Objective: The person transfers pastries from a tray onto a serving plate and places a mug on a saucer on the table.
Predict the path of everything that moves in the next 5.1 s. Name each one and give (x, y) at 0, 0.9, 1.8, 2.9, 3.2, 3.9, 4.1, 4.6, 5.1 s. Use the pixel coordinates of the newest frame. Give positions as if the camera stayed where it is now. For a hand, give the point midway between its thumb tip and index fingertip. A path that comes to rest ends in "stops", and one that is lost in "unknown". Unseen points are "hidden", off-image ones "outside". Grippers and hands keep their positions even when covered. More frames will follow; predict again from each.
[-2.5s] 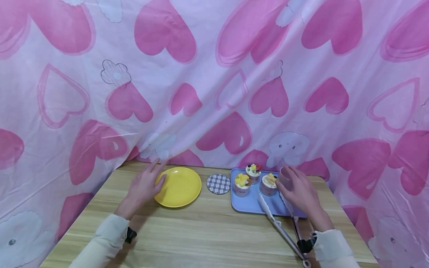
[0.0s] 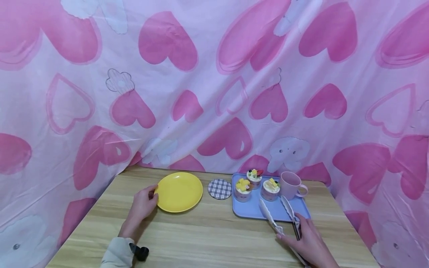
metal tongs with white tips: (288, 228) (288, 223) (290, 221) (287, 219) (286, 215) (285, 208) stops
right hand: (290, 225) (292, 224) (295, 224) (290, 223) (289, 219) (289, 214) stops

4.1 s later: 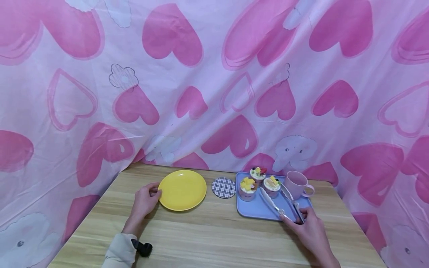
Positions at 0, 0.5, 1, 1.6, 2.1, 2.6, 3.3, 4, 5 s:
metal tongs with white tips: (290, 211) (290, 210) (290, 210) (291, 210) (294, 210) (295, 206) (287, 202) (272, 202) (253, 206)
cream cupcake with yellow fruit and blueberry: (271, 186) (271, 186) (271, 186) (273, 186) (277, 182) (278, 179) (269, 173) (252, 174) (231, 182)
right hand: (293, 216) (294, 214) (294, 214) (295, 215) (298, 214) (299, 212) (290, 206) (274, 206) (254, 209)

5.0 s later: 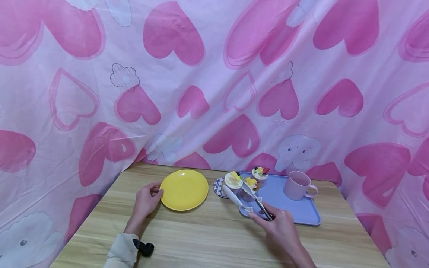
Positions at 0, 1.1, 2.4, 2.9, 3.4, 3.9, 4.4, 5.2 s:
metal tongs with white tips: (255, 206) (235, 204) (224, 201) (222, 201) (214, 198) (209, 195) stops
cream cupcake with yellow fruit and blueberry: (233, 182) (215, 183) (204, 181) (202, 180) (196, 179) (190, 179) stops
right hand: (257, 210) (235, 208) (224, 205) (221, 202) (215, 201) (209, 197) stops

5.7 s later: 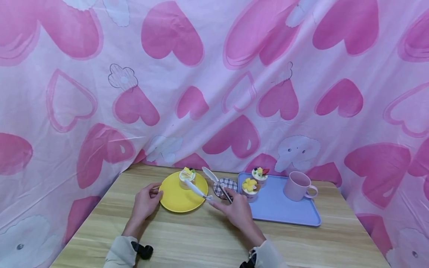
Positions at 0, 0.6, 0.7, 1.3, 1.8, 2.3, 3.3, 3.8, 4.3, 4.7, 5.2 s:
metal tongs with white tips: (216, 193) (223, 194) (224, 195) (239, 198) (251, 197) (262, 199) (267, 202) stops
right hand: (218, 196) (226, 196) (227, 197) (240, 201) (252, 201) (264, 202) (271, 206) stops

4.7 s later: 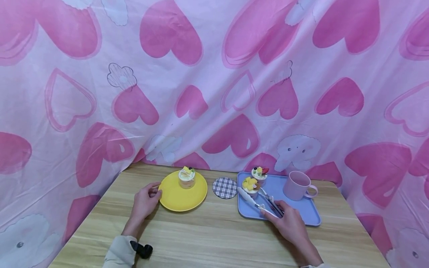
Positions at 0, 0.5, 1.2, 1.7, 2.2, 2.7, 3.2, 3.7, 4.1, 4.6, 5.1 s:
metal tongs with white tips: (265, 204) (266, 204) (265, 203) (264, 204) (259, 205) (255, 206) (252, 207) (246, 208) (240, 209) (234, 208) (228, 208)
cream cupcake topped with mango chunks: (250, 188) (250, 188) (250, 187) (249, 187) (243, 188) (239, 189) (236, 190) (230, 192) (223, 193) (218, 192) (211, 193)
right hand: (270, 208) (270, 207) (269, 206) (268, 206) (262, 208) (258, 209) (255, 209) (249, 211) (243, 211) (237, 211) (231, 212)

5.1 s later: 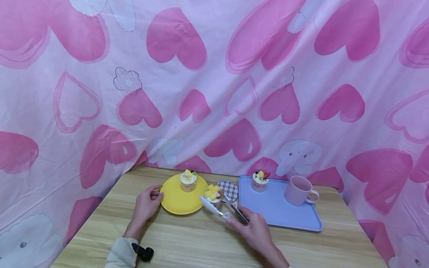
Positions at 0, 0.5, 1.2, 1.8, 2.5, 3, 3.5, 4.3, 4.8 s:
metal tongs with white tips: (229, 211) (226, 210) (220, 208) (211, 208) (209, 211) (214, 214) (209, 215) (211, 216) (220, 215)
cream cupcake topped with mango chunks: (213, 196) (210, 195) (204, 192) (195, 194) (188, 194) (188, 195) (181, 195) stops
right hand: (233, 215) (229, 213) (223, 211) (212, 212) (211, 214) (216, 217) (210, 217) (212, 219) (222, 220)

